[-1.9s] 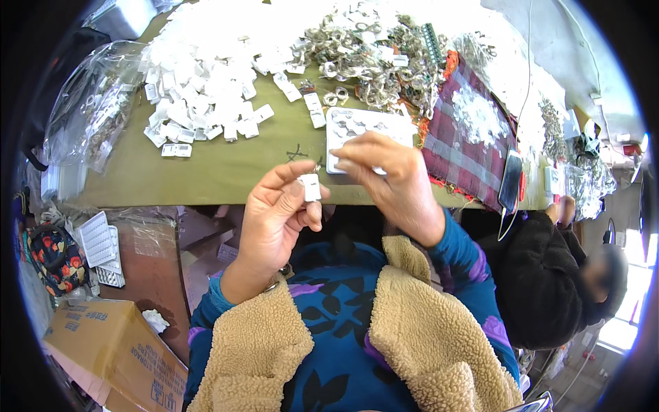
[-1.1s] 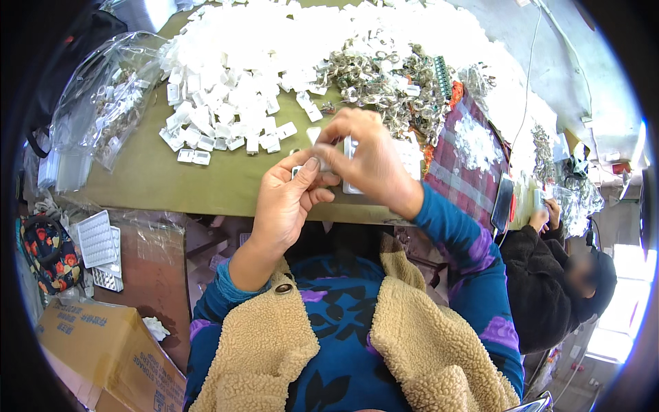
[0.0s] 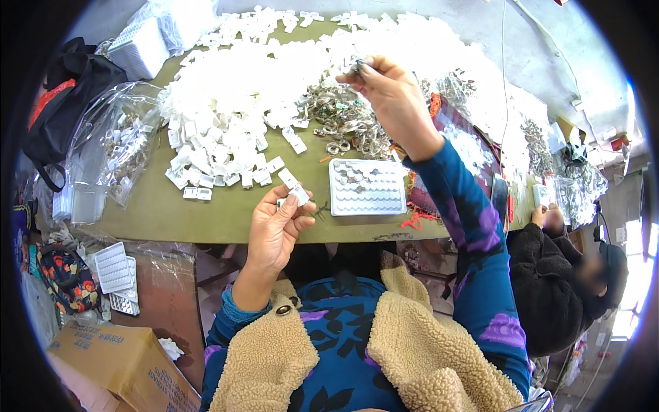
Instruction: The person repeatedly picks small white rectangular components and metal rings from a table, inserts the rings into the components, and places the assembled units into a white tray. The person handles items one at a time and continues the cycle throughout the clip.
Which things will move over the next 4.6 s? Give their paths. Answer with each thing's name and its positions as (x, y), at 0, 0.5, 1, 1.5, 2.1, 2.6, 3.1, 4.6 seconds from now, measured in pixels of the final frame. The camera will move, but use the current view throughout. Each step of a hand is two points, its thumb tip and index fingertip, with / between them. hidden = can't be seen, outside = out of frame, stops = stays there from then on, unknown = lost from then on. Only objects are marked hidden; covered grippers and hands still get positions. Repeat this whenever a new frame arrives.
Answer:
white plastic battery case with wire: (281, 204) (279, 232) (281, 235) (274, 243) hidden hidden (286, 243) (298, 222)
white hinged plastic battery case: (293, 186) (292, 213) (299, 219) (287, 230) (292, 243) (301, 230) (313, 225) (319, 207)
coiled LED wire with circuit board: (356, 68) (307, 224) (307, 230) (299, 233) (311, 241) (342, 275) (315, 241) (330, 224)
left hand: (289, 194)/(299, 184) (292, 227)/(295, 209) (290, 227)/(294, 218) (295, 233)/(289, 222) (304, 247)/(293, 238) (290, 231)/(309, 221) (305, 235)/(309, 225) (305, 216)/(314, 207)
right hand: (358, 66)/(353, 64) (314, 222)/(310, 218) (311, 245)/(313, 229) (317, 247)/(315, 234) (316, 243)/(318, 243) (320, 244)/(322, 247) (322, 243)/(328, 235) (370, 188)/(366, 181)

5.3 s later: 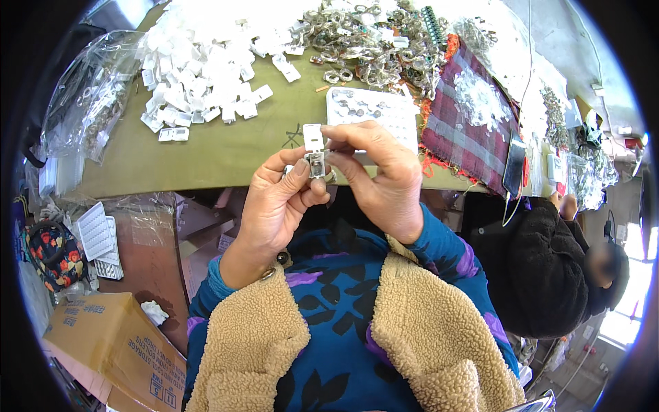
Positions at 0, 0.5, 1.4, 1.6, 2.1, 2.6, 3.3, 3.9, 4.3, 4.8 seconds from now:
white plastic battery case with wire: (288, 170) (282, 162) (288, 184) (274, 181) (307, 195) hidden hidden hidden hidden hidden
white hinged plastic battery case: (314, 150) (303, 149) (314, 161) (296, 156) (328, 169) (360, 192) (388, 200) (366, 208) (375, 206) (379, 207)
coiled LED wire with circuit board: (329, 175) (323, 166) (321, 184) hidden hidden hidden (401, 201) (380, 209) (388, 207) (392, 209)
left hand: (293, 163)/(308, 151) (298, 156)/(305, 154) (303, 173)/(311, 165) (290, 169)/(297, 163) (334, 190)/(332, 191) (340, 180)/(357, 189) (381, 188)/(386, 191) (361, 194)/(368, 199) (370, 191)/(376, 197) (376, 192)/(380, 198)
right hand: (335, 156)/(327, 133) (356, 117)/(352, 92) (324, 174)/(318, 158) (319, 191)/(302, 168) (330, 174)/(336, 172) (365, 211)/(378, 199) (450, 129)/(451, 124) (465, 142)/(466, 137) (479, 144)/(476, 137) (470, 143)/(469, 137)

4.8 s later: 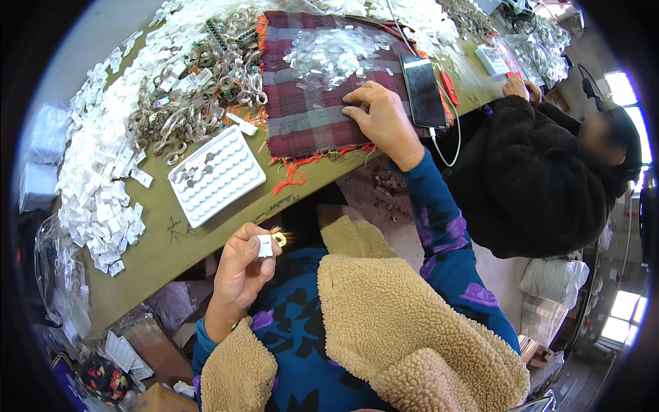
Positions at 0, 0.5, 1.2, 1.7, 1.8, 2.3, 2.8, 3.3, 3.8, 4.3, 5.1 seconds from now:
white plastic battery case with wire: hidden hidden (216, 255) (202, 265) (203, 267) (198, 266) hidden hidden hidden hidden hidden
white hinged plastic battery case: (264, 246) (248, 261) (235, 246) (218, 252) (219, 255) (214, 253) (164, 260) (162, 280) hidden hidden hidden
white hinged plastic battery case: (136, 212) (136, 212) (136, 212) (136, 212) (136, 212) (136, 212) (136, 212) (137, 223) (152, 252) (154, 245) (165, 264)
coiled LED wire with circuit board: (279, 239) (262, 248) (245, 238) hidden hidden hidden (178, 258) (167, 265) (175, 250) (178, 247) hidden
coiled LED wire with circuit board: hidden hidden hidden hidden hidden hidden hidden hidden hidden (166, 124) (195, 261)
left hand: (248, 238)/(264, 235) (234, 253)/(248, 250) (218, 249)/(230, 233) (208, 254)/(216, 237) (209, 257)/(217, 239) (203, 255)/(211, 237) (158, 266)/(161, 247) (143, 267)/(150, 254) (156, 257)/(167, 242) (156, 252)/(164, 234) (162, 271)/(172, 250)
right hand: (350, 106)/(347, 99) (352, 102)/(353, 95) (262, 210)/(258, 205) (229, 242)/(225, 241) (228, 241)/(222, 240) (227, 240)/(219, 239) (167, 235)/(162, 233) (150, 235)/(148, 231) (162, 166)/(164, 159) (145, 108)/(156, 101) (198, 255)/(196, 247)

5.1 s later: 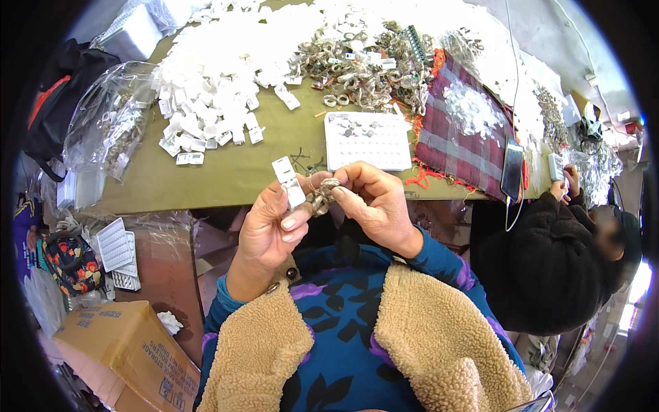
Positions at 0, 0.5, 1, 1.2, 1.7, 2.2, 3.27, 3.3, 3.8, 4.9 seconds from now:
white hinged plastic battery case: hidden (289, 216) (308, 222) (314, 220) (300, 201) (292, 199) hidden hidden (305, 203) hidden
white hinged plastic battery case: (288, 181) (308, 213) (331, 218) (340, 214) (312, 189) (305, 186) (311, 184) (311, 184) (319, 188) (323, 204)
coiled LED wire with circuit board: hidden hidden hidden hidden (317, 173) (302, 172) (313, 171) (313, 171) (317, 175) (305, 168)
coiled LED wire with circuit board: (322, 196) (325, 209) (314, 188) (322, 192) (370, 208) (346, 197) (324, 195) (324, 194) (332, 192) (342, 204)
left hand: (274, 187)/(302, 174) (313, 228)/(320, 212) (338, 232)/(332, 219) (345, 230)/(342, 220) (316, 199)/(318, 179) (315, 198)/(311, 180) (307, 194)/(316, 181) (306, 193)/(316, 180) (325, 199)/(324, 187) (338, 210)/(325, 197)
right hand: (332, 192)/(331, 185) (331, 193)/(322, 182) (333, 195)/(329, 191) (339, 195)/(336, 192) (374, 181)/(366, 175) (345, 191)/(343, 190) (331, 210)/(330, 189) (330, 214)/(330, 191) (334, 209)/(337, 196) (348, 205)/(352, 201)

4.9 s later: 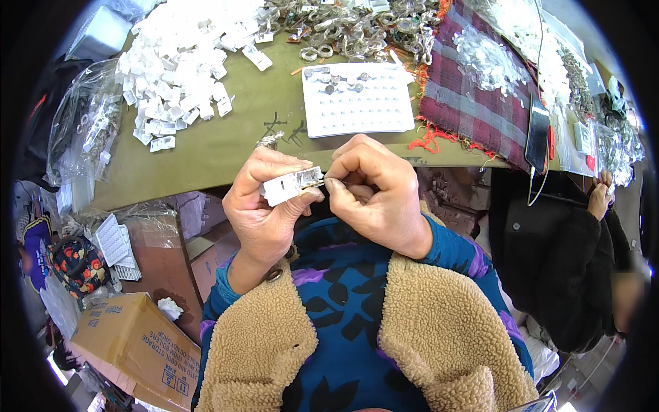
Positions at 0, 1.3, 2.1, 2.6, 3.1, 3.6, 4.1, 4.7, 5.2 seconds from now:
white hinged plastic battery case: hidden (280, 166) (280, 163) (288, 203) (279, 174) (288, 169) (279, 186) (277, 176) (273, 192)
white hinged plastic battery case: (292, 184) (302, 149) (298, 141) (300, 162) (305, 155) (310, 143) (288, 147) (295, 143) (283, 156)
coiled LED wire with circuit board: (270, 141) (321, 150) (321, 147) hidden hidden hidden (315, 147) hidden hidden
coiled LED wire with circuit board: (322, 180) (334, 170) (333, 157) (327, 184) (322, 160) (328, 166) (333, 171) (309, 165) (311, 181)
left hand: (315, 190)/(299, 174) (293, 160)/(305, 151) (287, 152)/(298, 144) (286, 171)/(300, 166) (305, 175)/(305, 159) (308, 163)/(318, 151) (285, 156)/(298, 144) (287, 160)/(297, 146) (282, 169)/(292, 159)
right hand: (331, 180)/(335, 175) (385, 90)/(374, 68) (361, 111)/(360, 103) (327, 174)/(312, 150) (324, 162)/(328, 144) (325, 177)/(313, 155) (367, 94)/(368, 71) (309, 153)/(301, 134) (305, 183)/(284, 165)

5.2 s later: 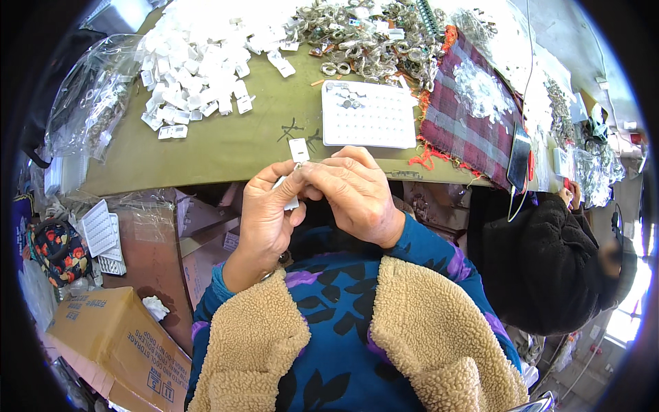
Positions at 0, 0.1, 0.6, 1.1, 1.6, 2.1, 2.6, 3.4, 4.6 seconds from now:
white hinged plastic battery case: (285, 193) (286, 195) hidden hidden hidden (315, 205) (299, 196) (249, 190) (285, 219)
white hinged plastic battery case: (301, 159) (303, 163) (328, 187) (353, 189) (378, 197) (345, 180) (330, 193) (257, 159) (312, 247)
coiled LED wire with circuit board: (323, 185) (323, 188) (336, 218) (366, 216) (390, 214) (358, 196) (330, 182) (283, 161) hidden
left hand: (298, 171)/(305, 164) (305, 177)/(309, 168) (306, 178)/(331, 177) (336, 175)/(344, 179) (370, 184)/(373, 191) (324, 174)/(344, 167) (324, 190)/(332, 184) (241, 157)/(262, 139) (305, 247)/(319, 237)
right hand: (320, 186)/(307, 165) (328, 179)/(325, 154) (332, 204)/(332, 180) (363, 203)/(377, 191) (454, 123)/(456, 122) (370, 186)/(364, 170) (347, 204)/(330, 172) (293, 128)/(292, 123) (327, 234)/(309, 228)

